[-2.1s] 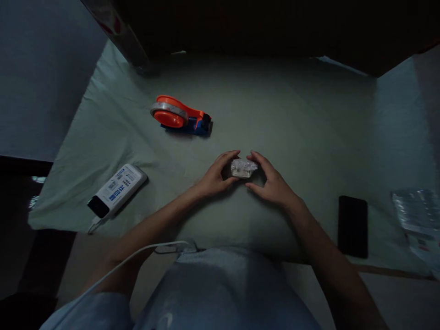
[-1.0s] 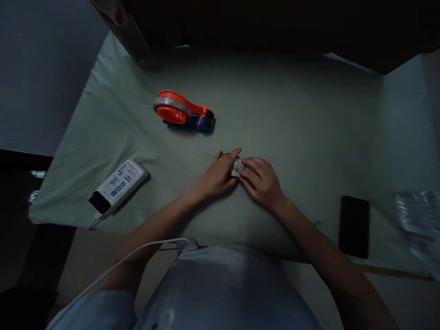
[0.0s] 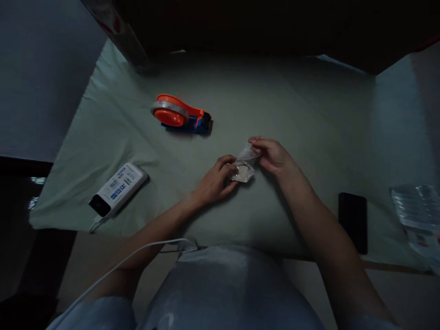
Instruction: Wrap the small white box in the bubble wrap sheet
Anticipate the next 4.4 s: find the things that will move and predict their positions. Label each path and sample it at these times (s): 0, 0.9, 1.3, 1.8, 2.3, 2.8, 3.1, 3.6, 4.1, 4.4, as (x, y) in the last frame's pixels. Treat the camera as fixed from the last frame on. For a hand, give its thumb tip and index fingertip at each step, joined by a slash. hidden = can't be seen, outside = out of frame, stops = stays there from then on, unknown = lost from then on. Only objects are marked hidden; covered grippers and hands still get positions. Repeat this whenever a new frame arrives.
small white box with red logo: (242, 173) (244, 179) (244, 179) (244, 179) (244, 179) (261, 172) (291, 175) stops
clear bubble wrap sheet: (245, 166) (244, 161) (244, 167) (248, 171) (246, 172) (241, 176) (241, 174) (240, 174) (234, 172) (233, 177)
left hand: (237, 183)/(240, 170) (221, 161)/(219, 163) (227, 181)/(237, 177) (222, 174)/(224, 170) (227, 182)/(234, 183) (250, 216)/(239, 177) (246, 214)/(247, 182) (245, 217)/(242, 181) (247, 197)/(247, 173) (246, 222)/(257, 199)
right hand: (250, 142)/(250, 142) (269, 163)/(270, 159) (269, 184)/(255, 174) (272, 172)/(279, 152) (266, 187)/(257, 192) (255, 179)/(261, 165) (284, 178)/(297, 165) (249, 204)/(244, 178) (246, 204)/(250, 178) (264, 196)/(264, 178)

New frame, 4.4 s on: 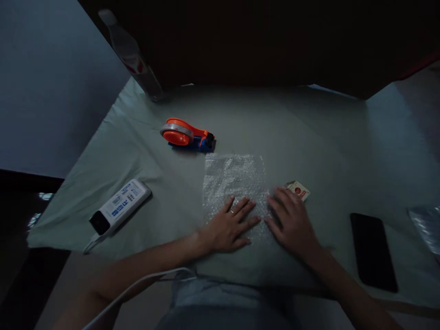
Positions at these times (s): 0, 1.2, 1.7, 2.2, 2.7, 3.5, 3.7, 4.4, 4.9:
small white box with red logo: (298, 192) (249, 199) stops
clear bubble wrap sheet: (235, 193) (247, 190) (247, 191) (249, 192) (248, 183) (249, 182) (248, 183) (251, 181) (257, 182)
left hand: (250, 244)/(261, 218) (265, 242)/(278, 235) (251, 253)/(264, 229) (235, 233)/(242, 229) (237, 193)/(233, 199) (234, 190)/(230, 186) (226, 195)/(215, 196) (230, 193)/(229, 187) (247, 187)/(247, 176)
right hand: (268, 215)/(267, 195) (249, 206)/(242, 189) (264, 208)/(262, 194) (269, 230)/(263, 228) (269, 194)/(265, 190) (250, 213)/(244, 199) (250, 213)/(243, 199) (244, 214)/(238, 199) (247, 217)/(242, 204)

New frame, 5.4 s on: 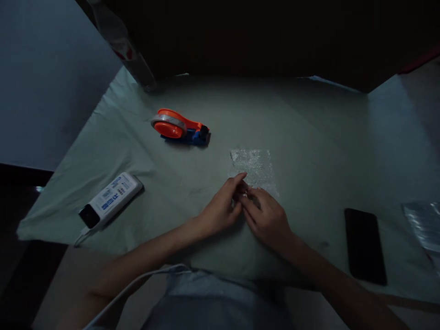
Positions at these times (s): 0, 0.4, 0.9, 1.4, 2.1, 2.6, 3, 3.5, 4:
left hand: (241, 202)/(249, 175) (240, 206)/(245, 202) (241, 206)/(246, 204) (241, 207)/(246, 206) (240, 207)/(247, 206) (240, 205)/(243, 205) (240, 205)/(242, 204) (238, 197)/(240, 189) (239, 197)/(247, 178)
right hand: (246, 204)/(239, 196) (250, 208)/(241, 203) (271, 201)/(281, 190) (264, 195)/(264, 193) (256, 195)/(259, 194) (251, 198)/(246, 190) (250, 199)/(238, 194) (248, 201)/(243, 192) (244, 199)/(243, 182)

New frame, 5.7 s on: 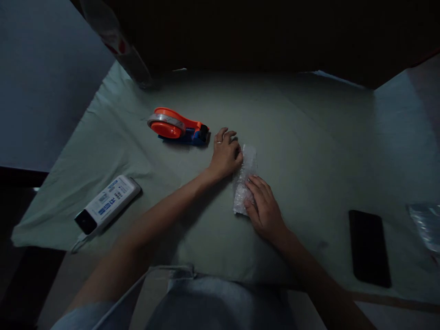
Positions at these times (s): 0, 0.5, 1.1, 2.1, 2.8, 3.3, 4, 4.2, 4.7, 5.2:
left hand: (241, 153)/(240, 153) (237, 194)/(243, 184) (239, 217)/(237, 197) (243, 197)/(236, 203) (244, 209)/(249, 201) (249, 210)/(252, 205) (247, 210)/(253, 200) (248, 208)/(250, 205) (248, 209)/(248, 206) (247, 209)/(248, 209)
right hand: (246, 202)/(244, 182) (247, 202)/(245, 181) (251, 214)/(267, 188) (252, 200)/(242, 196) (260, 202)/(275, 185) (257, 198)/(259, 201) (256, 208)/(243, 199) (258, 191)/(255, 197) (254, 163)/(254, 170) (257, 163)/(248, 161)

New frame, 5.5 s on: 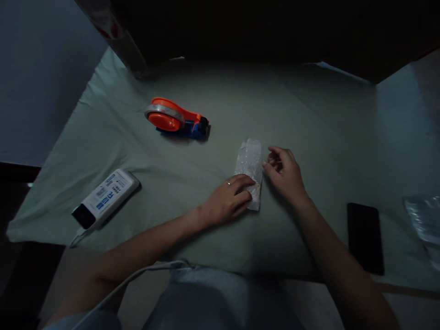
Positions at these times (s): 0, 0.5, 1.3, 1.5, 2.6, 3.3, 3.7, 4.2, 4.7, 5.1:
left hand: (249, 202)/(249, 202) (248, 203)/(248, 202) (249, 202)/(249, 202) (249, 203)/(249, 202) (247, 202)/(250, 202) (248, 201)/(251, 199) (247, 202)/(251, 199) (246, 202)/(251, 195) (241, 208)/(248, 200) (241, 206)/(247, 199)
right hand: (266, 162)/(266, 151) (258, 142)/(254, 138) (256, 148)/(250, 148) (252, 142)/(248, 143) (257, 170)/(247, 169) (259, 169)/(247, 169) (260, 175)/(246, 169) (253, 211)/(248, 195) (256, 209)/(250, 193) (257, 204)/(247, 196)

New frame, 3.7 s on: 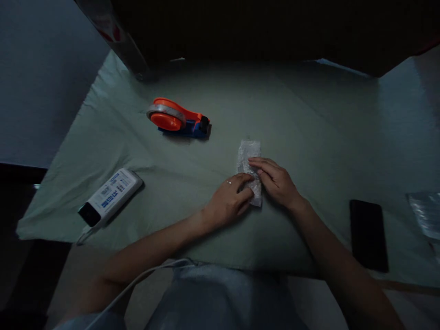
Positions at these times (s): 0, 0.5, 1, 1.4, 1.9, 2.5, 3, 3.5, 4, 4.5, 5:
left hand: (249, 199)/(252, 196) (248, 200)/(253, 193) (242, 206)/(249, 197) (242, 203)/(248, 196) (245, 204)/(249, 189) (240, 193)/(252, 188) (242, 191)/(247, 186) (236, 195)/(253, 183) (241, 154)/(235, 157) (241, 149)/(239, 143) (239, 155)/(237, 158)
right hand: (261, 172)/(247, 167) (254, 208)/(249, 192) (258, 207)/(251, 190) (258, 201)/(248, 193) (256, 201)/(247, 191) (256, 207)/(251, 190) (259, 201)/(249, 190) (260, 197)/(248, 185) (261, 193)/(247, 183) (260, 191)/(247, 180) (260, 189)/(247, 178)

